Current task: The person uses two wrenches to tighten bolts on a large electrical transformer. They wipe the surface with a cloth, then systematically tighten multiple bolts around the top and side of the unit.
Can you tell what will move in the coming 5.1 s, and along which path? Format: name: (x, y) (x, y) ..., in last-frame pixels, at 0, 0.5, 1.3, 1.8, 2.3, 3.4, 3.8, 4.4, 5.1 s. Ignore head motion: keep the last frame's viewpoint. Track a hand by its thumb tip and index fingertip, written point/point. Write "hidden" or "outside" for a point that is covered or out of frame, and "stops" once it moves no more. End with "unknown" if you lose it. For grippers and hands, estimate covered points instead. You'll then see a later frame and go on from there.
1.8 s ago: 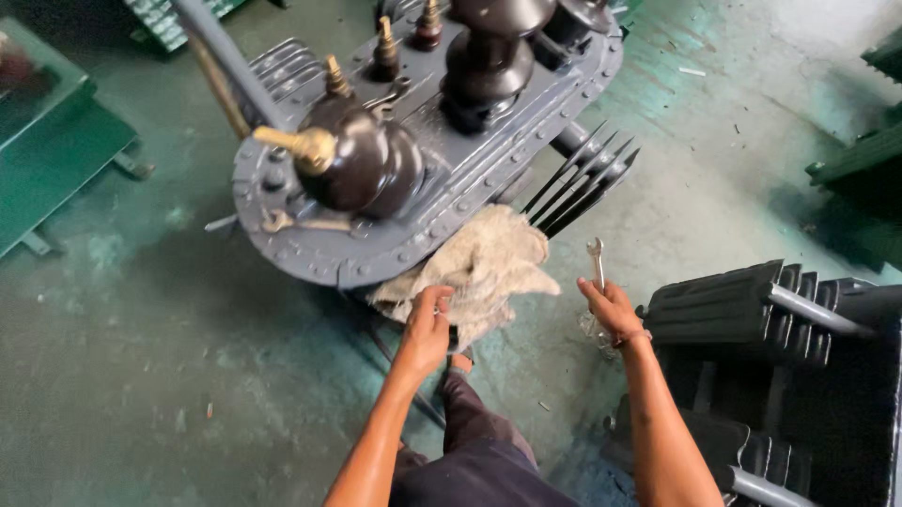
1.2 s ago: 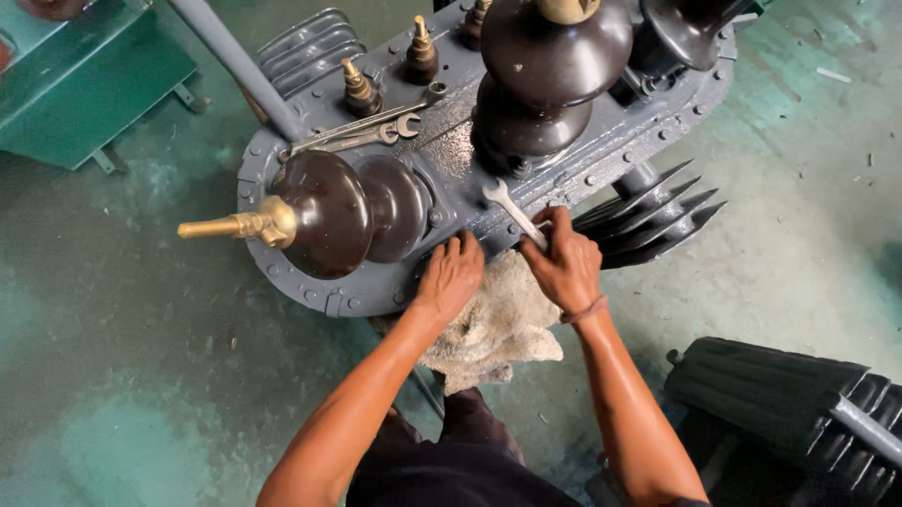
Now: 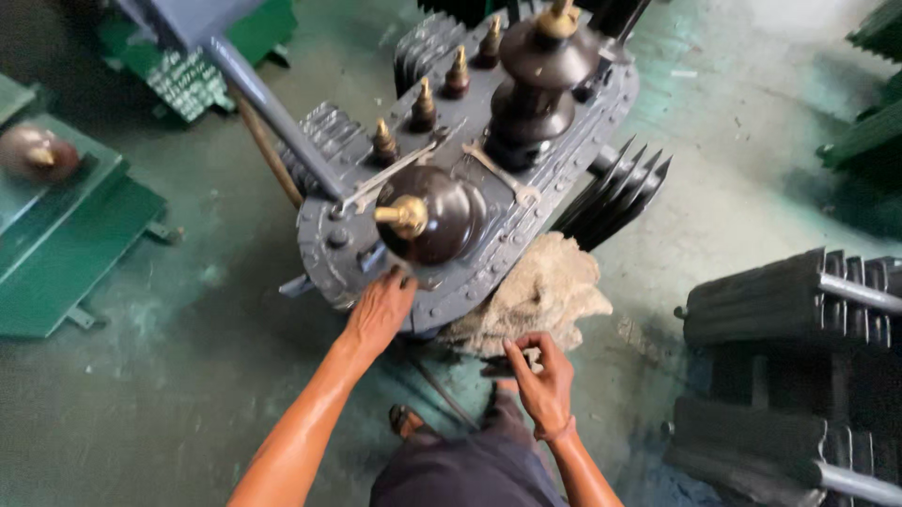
larger steel open-ended wrench: (455, 290) (556, 295) (520, 240) (488, 246) (453, 157) (570, 109) (567, 215) (559, 240) (564, 233)
left hand: (403, 298)/(414, 284) (409, 246)/(374, 204) (416, 247)/(397, 217) (385, 270)/(373, 238) (438, 235)/(404, 199) (442, 218)/(422, 193) (411, 224)/(393, 187) (416, 228)/(402, 196) (417, 231)/(407, 207)
right hand: (506, 347)/(518, 343) (619, 287)/(588, 309) (590, 208)/(561, 239) (557, 216)/(532, 248) (430, 67)/(436, 115) (579, 13)/(578, 82) (557, 173)/(556, 216) (616, 181)/(579, 226) (646, 176)/(592, 215)

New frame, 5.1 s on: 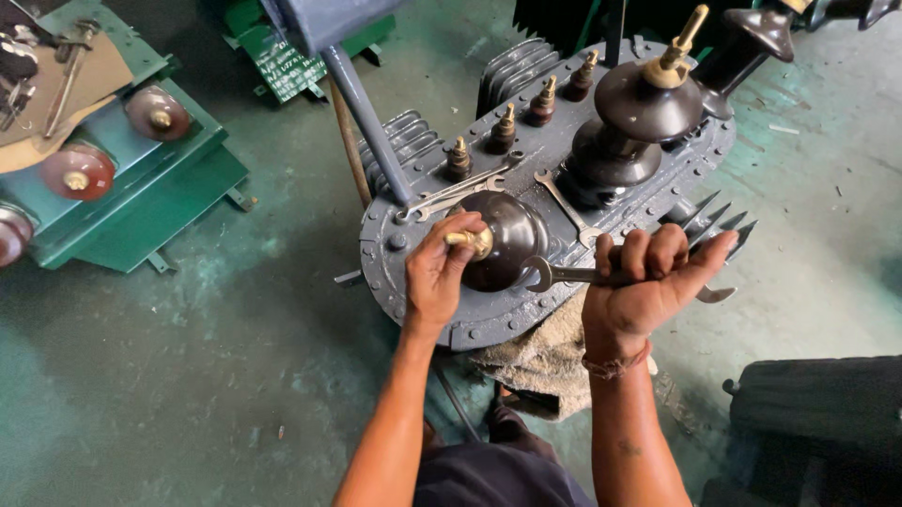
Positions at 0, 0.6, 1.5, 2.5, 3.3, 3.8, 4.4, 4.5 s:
larger steel open-ended wrench: (626, 280) (610, 288) (684, 390) (629, 304) (587, 258) (647, 302) (671, 360) (628, 367)
left hand: (474, 248)/(470, 223) (487, 239)/(448, 228) (463, 226)/(465, 215) (449, 253)/(413, 226) (487, 242)/(457, 232) (441, 197)/(469, 212) (455, 231)/(465, 222) (449, 301)/(440, 280)
right hand: (735, 242)/(664, 271) (675, 237)/(626, 278) (727, 335)/(693, 372) (719, 272)/(658, 303) (696, 238)/(638, 265) (753, 284)/(684, 316) (641, 341)/(658, 357) (603, 363)/(625, 340)

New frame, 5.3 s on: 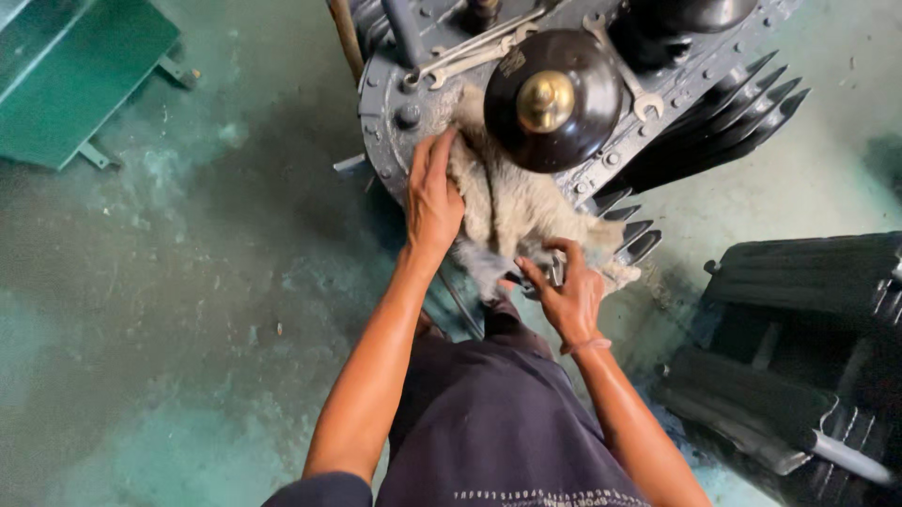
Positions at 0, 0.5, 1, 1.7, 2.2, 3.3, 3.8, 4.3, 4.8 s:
larger steel open-ended wrench: (543, 277) (513, 212) (558, 233) (683, 236) (702, 209) (800, 190) (811, 137) (825, 94) (824, 100)
beige cloth rag: (514, 204) (491, 230) (507, 236) (518, 226) (509, 232) stops
small steel nut: (603, 150) (603, 150) (603, 150) (603, 150) (576, 145) (650, 51) (640, 59) (635, 59) (613, 67)
left hand: (444, 183)/(454, 131) (472, 131)/(486, 93) (474, 173)/(486, 148) (478, 211)/(494, 179) (562, 181)/(565, 152) (636, 60)/(630, 55) (625, 69)/(620, 62) (619, 70)/(611, 70) (603, 72)/(585, 71)
right hand: (524, 267)/(557, 245) (497, 223)/(511, 194) (514, 229)/(550, 208) (628, 219)/(640, 239) (642, 216)/(652, 225) (742, 188)/(741, 217) (746, 145)/(747, 173) (753, 108)/(755, 136) (752, 111)/(754, 140)

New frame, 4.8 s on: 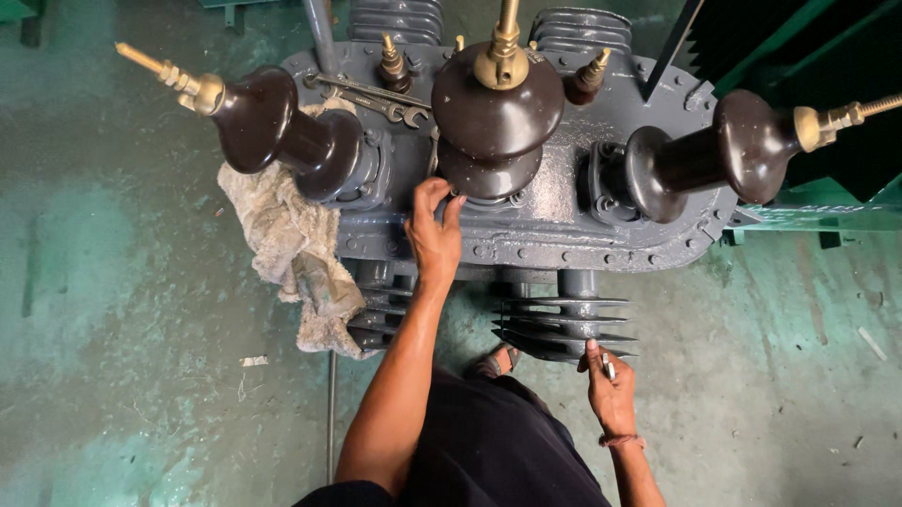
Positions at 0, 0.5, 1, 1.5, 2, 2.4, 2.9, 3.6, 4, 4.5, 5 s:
smaller silver open-ended wrench: (433, 163) (433, 163) (433, 163) (433, 163) (433, 163) (433, 163) (433, 163) (433, 163) (433, 163) (433, 163) (446, 255)
larger steel open-ended wrench: (606, 368) (601, 367) (600, 374) (623, 351) (636, 340) (704, 235) (635, 229) stops
small steel nut: (454, 193) (457, 194) (450, 197) (448, 200) (443, 199) (440, 199) (457, 194) (470, 196) stops
left hand: (461, 197)/(440, 181) (464, 199)/(456, 186) (464, 204)/(447, 189) (459, 206)/(440, 199) (455, 203)/(441, 196) (443, 198)/(436, 199) (464, 194)/(453, 187) (474, 202)/(465, 193) (465, 206)/(453, 195) (462, 243)/(451, 207) (453, 324)/(457, 295)
right hand: (591, 343)/(584, 372) (589, 343)/(580, 372) (626, 329)/(595, 356) (695, 340)/(642, 340) (647, 340)/(624, 347) (659, 252)/(669, 236) (610, 286)/(638, 278) (537, 342)/(554, 341) (521, 351)/(536, 348) (497, 343)/(513, 340) (462, 264)/(449, 282)

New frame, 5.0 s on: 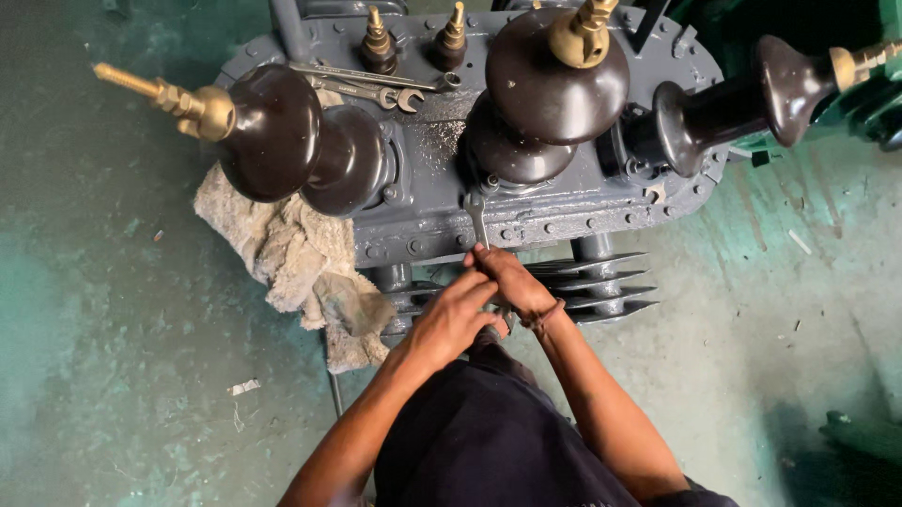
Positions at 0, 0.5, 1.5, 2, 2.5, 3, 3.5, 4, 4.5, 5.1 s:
smaller silver open-ended wrench: (483, 244) (539, 307) (527, 238) (469, 238) (541, 230) (542, 224) (538, 229) (525, 233) (553, 204) (502, 237)
left hand: (494, 311)/(493, 281) (502, 192)/(501, 190) (476, 187)/(483, 193) (483, 183)/(487, 189) (482, 187)/(487, 189) (483, 181)/(487, 186) (483, 181)/(489, 185) (488, 175)/(490, 179) (484, 181)/(490, 186) (487, 167)/(489, 178)
right hand: (481, 246)/(467, 267) (538, 300)/(520, 327) (504, 218)/(505, 246) (461, 227)/(450, 229) (517, 214)/(523, 243) (516, 203)/(523, 233) (511, 206)/(524, 247) (503, 194)/(498, 228) (516, 194)/(540, 228) (498, 208)/(485, 235)

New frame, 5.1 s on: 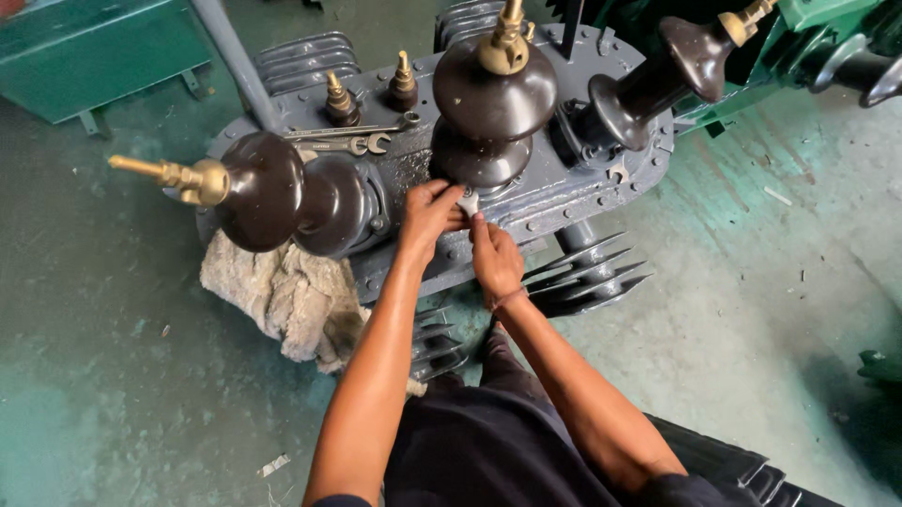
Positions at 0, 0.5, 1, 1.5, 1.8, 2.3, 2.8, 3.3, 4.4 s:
smaller silver open-ended wrench: (488, 244) (519, 209) (520, 194) (517, 205) (539, 234) (585, 210) (586, 208) (613, 230) (623, 192)
small steel nut: (467, 194) (462, 208) (465, 189) (467, 184) (448, 199) hidden hidden hidden hidden
left hand: (460, 187)/(464, 197) (454, 202)/(461, 208) (458, 179)/(466, 186) (464, 173)/(468, 182) (413, 191)/(417, 200) (537, 172)/(554, 150) (526, 164)/(550, 161) (573, 186)/(575, 170) (587, 202)/(581, 176)
right hand: (479, 220)/(474, 249) (489, 204)/(520, 220) (479, 190)/(504, 206) (476, 185)/(497, 214) (507, 225)/(536, 250) (572, 188)/(589, 221) (568, 182)/(578, 223) (602, 204)/(612, 240) (593, 177)/(603, 203)

